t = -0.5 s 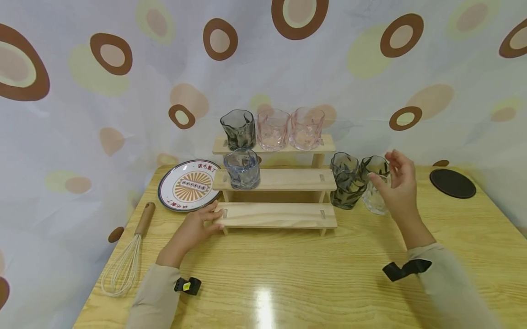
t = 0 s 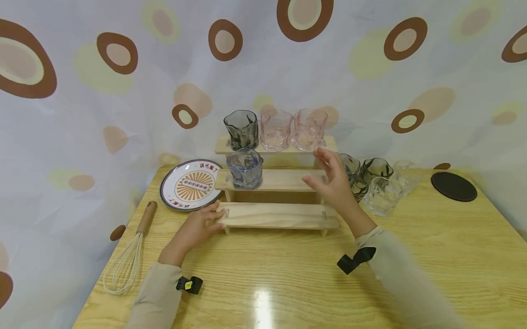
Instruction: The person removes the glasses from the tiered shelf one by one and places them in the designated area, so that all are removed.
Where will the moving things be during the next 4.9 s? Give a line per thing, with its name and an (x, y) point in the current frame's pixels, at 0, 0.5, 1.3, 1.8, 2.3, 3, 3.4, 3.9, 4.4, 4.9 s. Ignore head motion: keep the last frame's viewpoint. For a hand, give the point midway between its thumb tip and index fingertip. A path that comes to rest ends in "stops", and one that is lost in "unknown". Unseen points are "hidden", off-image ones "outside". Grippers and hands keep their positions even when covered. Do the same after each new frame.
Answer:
blue glass tumbler: (245, 170) (245, 170) (245, 170) (246, 169) (274, 170) (360, 160) (410, 166) (438, 186) (424, 196) (418, 200)
right hand: (315, 163) (272, 161) (253, 162) (253, 162) (281, 163) (366, 154) (411, 159) (440, 177) (430, 188) (423, 192)

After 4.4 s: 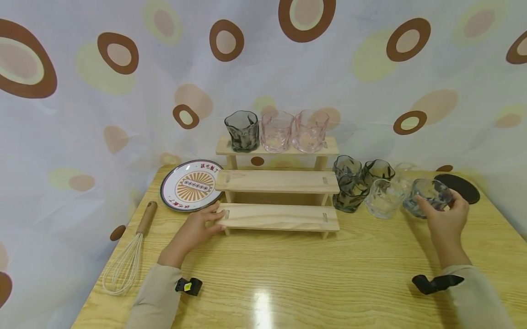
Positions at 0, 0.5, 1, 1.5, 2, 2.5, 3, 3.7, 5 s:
pink glass tumbler: (310, 132) (310, 132) (310, 132) (310, 132) (310, 132) (310, 132) (310, 132) (311, 131) (372, 163)
right hand: (432, 190) (425, 195) (426, 195) (435, 188) (412, 164) (349, 137) (321, 130) (315, 126) (379, 156)

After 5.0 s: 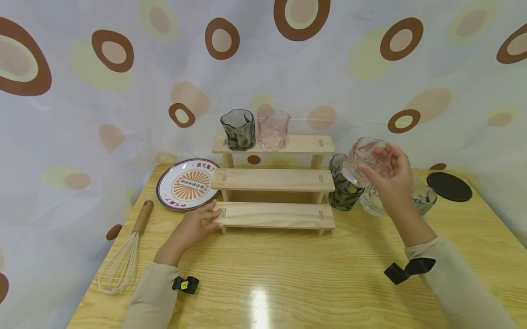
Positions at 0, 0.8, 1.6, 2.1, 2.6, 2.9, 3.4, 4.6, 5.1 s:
pink glass tumbler: (366, 162) (359, 216) (353, 216) (348, 218) stops
pink glass tumbler: (273, 130) (273, 130) (273, 130) (273, 130) (273, 130) (273, 130) (273, 130) (272, 130) (285, 133)
right hand: (374, 155) (367, 210) (359, 211) (369, 205) (372, 173) (345, 146) (302, 126) (280, 122) (292, 125)

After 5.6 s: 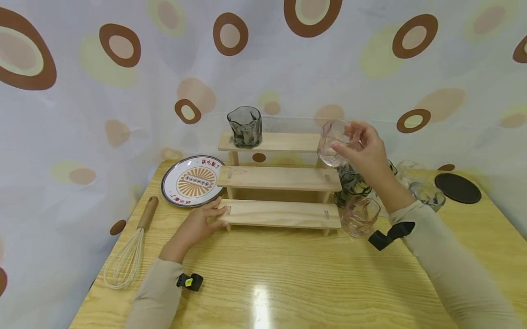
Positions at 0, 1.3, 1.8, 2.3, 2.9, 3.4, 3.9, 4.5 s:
pink glass tumbler: (337, 143) (404, 217) (396, 223) (399, 224) stops
right hand: (343, 135) (406, 210) (400, 215) (402, 216) (417, 200) (382, 164) (313, 129) unknown

